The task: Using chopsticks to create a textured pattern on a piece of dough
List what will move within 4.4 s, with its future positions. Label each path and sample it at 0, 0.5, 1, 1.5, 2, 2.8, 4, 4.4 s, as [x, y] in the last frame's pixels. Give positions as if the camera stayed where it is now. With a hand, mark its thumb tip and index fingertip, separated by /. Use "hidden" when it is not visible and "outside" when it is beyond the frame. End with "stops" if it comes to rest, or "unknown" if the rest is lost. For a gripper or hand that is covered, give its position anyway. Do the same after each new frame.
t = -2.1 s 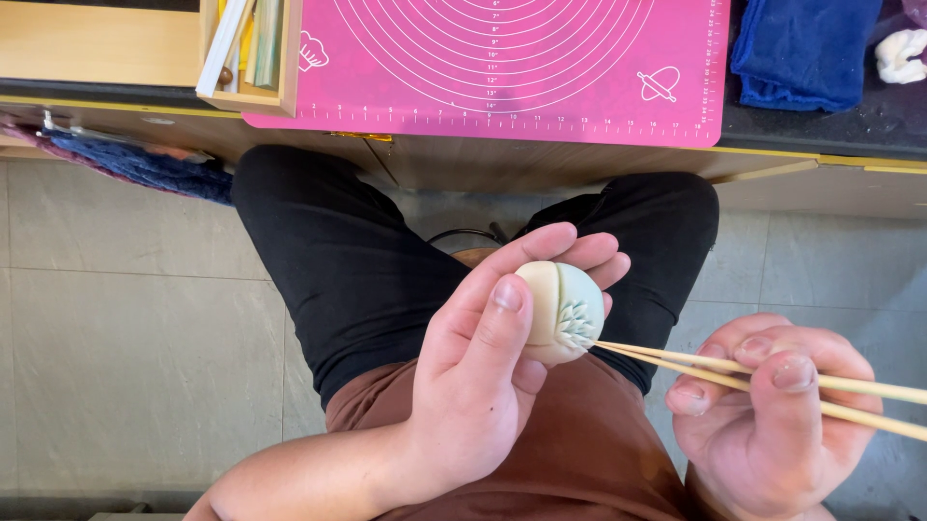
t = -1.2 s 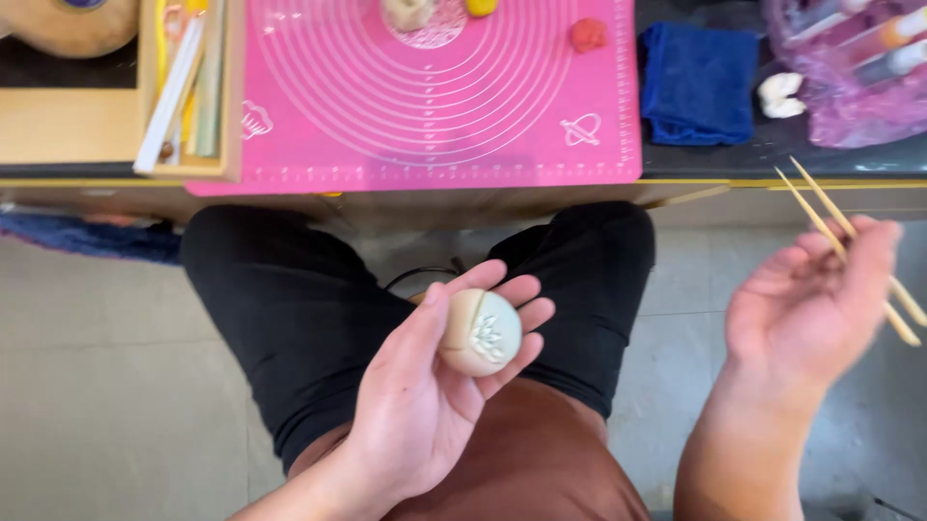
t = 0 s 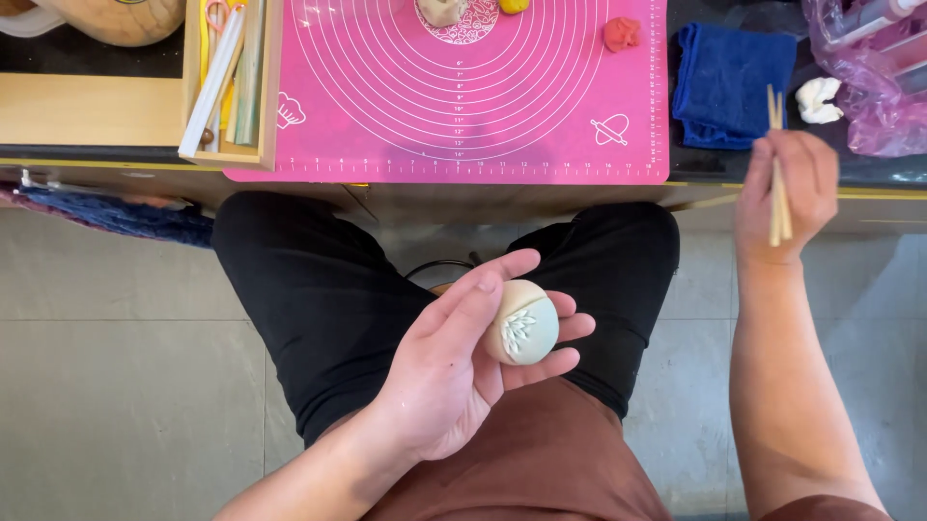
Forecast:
cream and pale green dough ball: [521, 323] [536, 354] [525, 359] [531, 385] [529, 383] stops
pair of wooden chopsticks: [778, 165] [826, 250] [756, 408] [728, 449] [715, 444] [717, 443] [716, 440] [733, 440]
left hand: [491, 277]/[537, 259] [518, 316]/[557, 279] [513, 311]/[558, 301] [512, 328]/[572, 339] [509, 326]/[568, 334] [510, 333]/[568, 335] [508, 330]/[568, 336] [501, 329]/[556, 328]
right hand: [768, 139]/[772, 135] [835, 221]/[817, 221] [808, 418]/[767, 396] [791, 471]/[751, 437] [766, 460]/[730, 428] [761, 456]/[726, 428] [756, 447]/[722, 423] [783, 446]/[746, 430]

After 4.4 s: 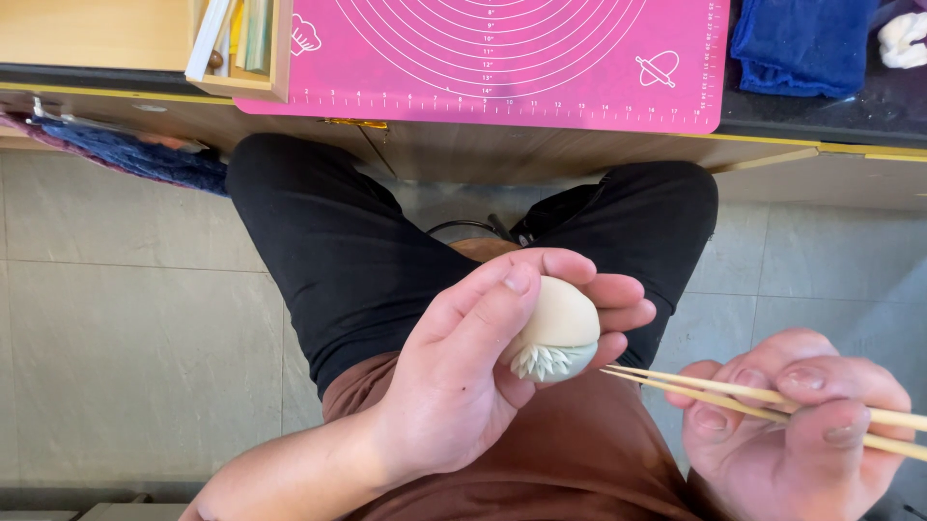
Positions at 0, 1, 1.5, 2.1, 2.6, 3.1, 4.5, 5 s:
cream and pale green dough ball: [553, 329] [545, 334] [544, 335] [543, 339] [545, 340] stops
pair of wooden chopsticks: [779, 405] [766, 392] [763, 392] [763, 390] [763, 388] [762, 382] [769, 396] [771, 400]
left hand: [529, 273]/[590, 275] [518, 308]/[568, 283] [522, 311]/[568, 287] [520, 314]/[567, 290] [519, 315]/[569, 289] [520, 316]/[575, 295] stops
right hand: [841, 414]/[794, 395] [794, 386]/[757, 381] [790, 383]/[760, 385] [788, 382]/[752, 380] [785, 374]/[745, 371] [785, 365]/[739, 365] [742, 380]/[757, 393] [766, 380]/[764, 403]

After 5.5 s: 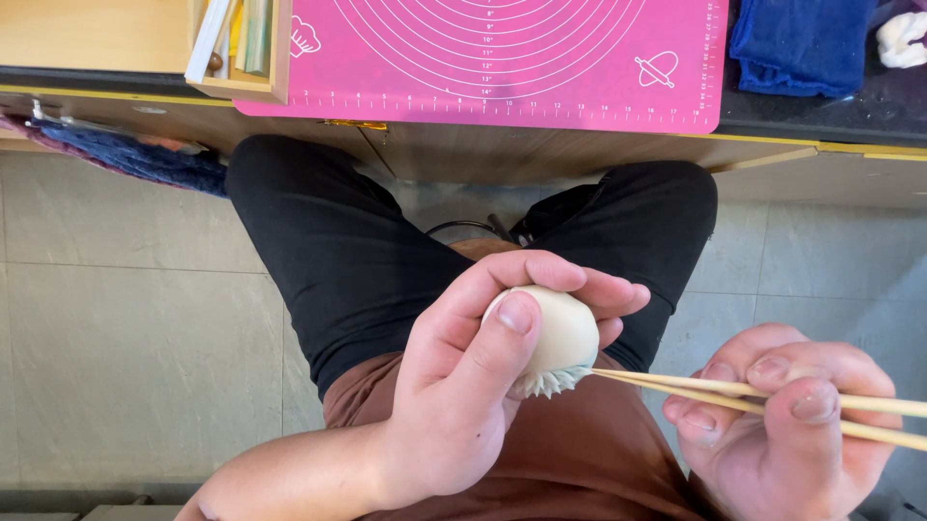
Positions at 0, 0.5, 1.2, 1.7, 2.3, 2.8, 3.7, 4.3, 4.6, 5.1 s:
cream and pale green dough ball: [547, 339] [539, 310] [520, 305] [521, 293] [529, 298] [525, 305] stops
pair of wooden chopsticks: [772, 401] [764, 387] [920, 196] [873, 148] [835, 309] [743, 400] stops
left hand: [523, 308]/[574, 288] [511, 253]/[572, 256] [485, 253]/[541, 251] [484, 237]/[540, 243] [488, 239]/[553, 239] [483, 251]/[539, 237] [485, 257]/[543, 246] stops
right hand: [795, 388]/[772, 401] [805, 390]/[775, 380] outside [875, 114]/[865, 122] [923, 322]/[881, 303] [774, 413]/[744, 377] [771, 401]/[736, 377] [765, 401]/[730, 377] [760, 397]/[724, 378] [768, 401]/[733, 380]

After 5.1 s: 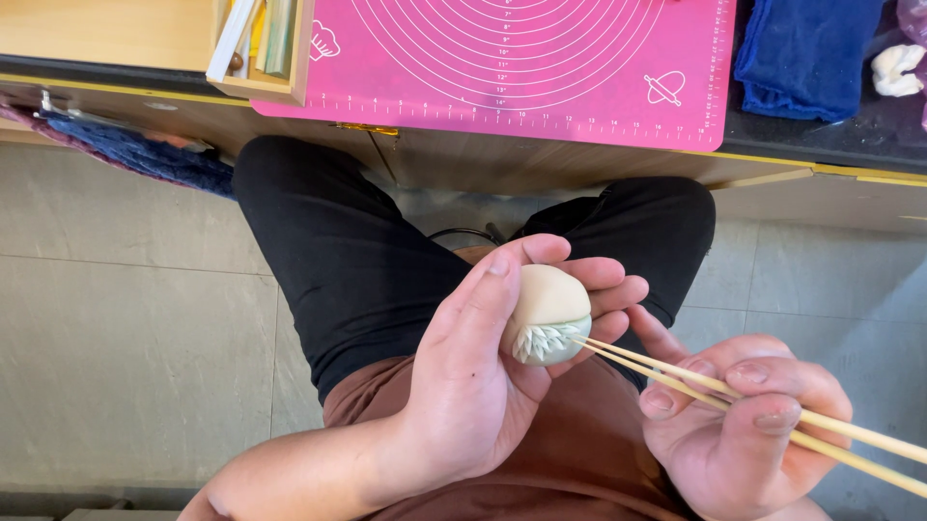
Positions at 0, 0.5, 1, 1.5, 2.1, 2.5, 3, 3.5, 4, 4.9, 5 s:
pair of wooden chopsticks: [756, 405] [761, 386] [760, 380] [753, 380] [752, 380] [754, 379] [754, 376] [757, 379] [761, 384] [761, 394] [761, 393]
left hand: [503, 260]/[561, 250] [500, 248]/[552, 250] [506, 250]/[550, 250] [502, 253]/[551, 256] [502, 255]/[551, 257] [504, 260]/[555, 263] [507, 264]/[557, 266] [508, 264]/[561, 271] stops
right hand: [782, 408]/[747, 387] [778, 371]/[742, 366] [764, 365]/[741, 366] [761, 367]/[733, 361] [753, 364]/[729, 361] [757, 363]/[728, 361] [756, 357]/[724, 357] [761, 359]/[726, 362] [769, 367]/[742, 369] [766, 376]/[736, 375] [766, 377]/[737, 377]

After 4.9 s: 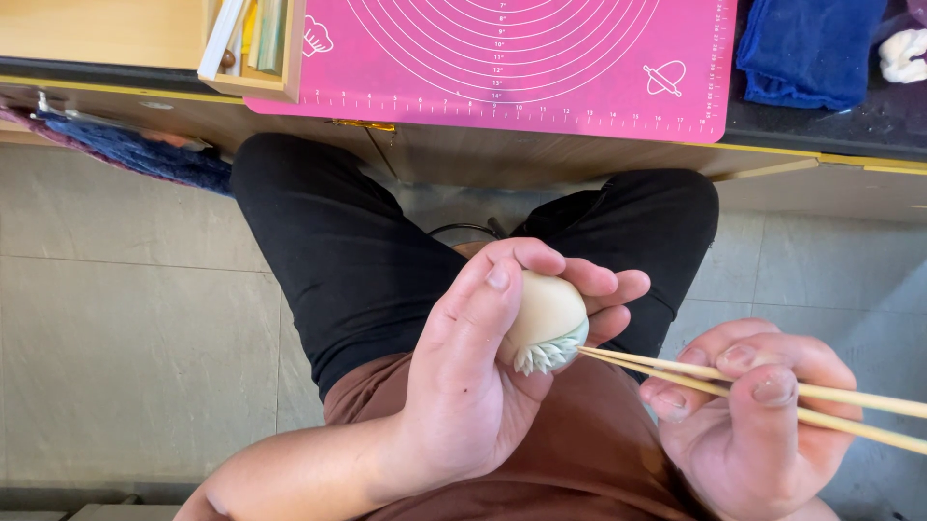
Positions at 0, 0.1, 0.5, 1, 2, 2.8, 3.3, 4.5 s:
cream and pale green dough ball: [545, 321] [544, 321] [546, 321] [545, 318] [542, 290] [552, 290] [557, 297] [559, 299]
pair of wooden chopsticks: [762, 391] [761, 391] [761, 390] [763, 390] [688, 313] [755, 320] [767, 386] [764, 393]
left hand: [507, 267]/[560, 273] [507, 267]/[556, 275] [512, 270]/[554, 270] [511, 270]/[554, 270] [506, 241]/[549, 232] [513, 240]/[569, 218] [517, 261]/[563, 223] [519, 261]/[567, 239]
right hand: [767, 373]/[736, 371] [767, 374]/[737, 373] [771, 371]/[740, 381] [775, 371]/[747, 382] [715, 275]/[691, 302] [790, 302]/[745, 303] [792, 387]/[760, 369] [782, 391]/[753, 376]

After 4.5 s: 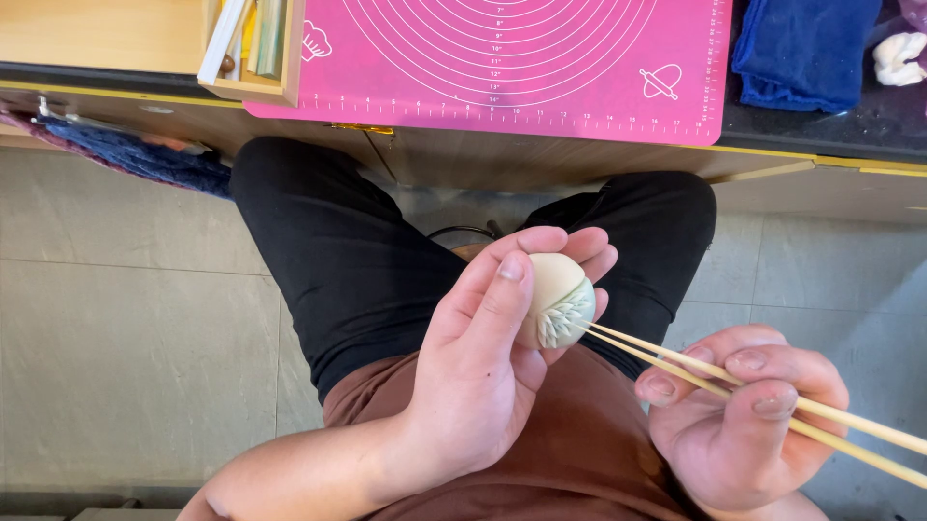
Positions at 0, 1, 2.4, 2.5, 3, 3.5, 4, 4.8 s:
right hand: [776, 392]/[747, 377] [794, 386]/[758, 366] [780, 382]/[747, 371] stops

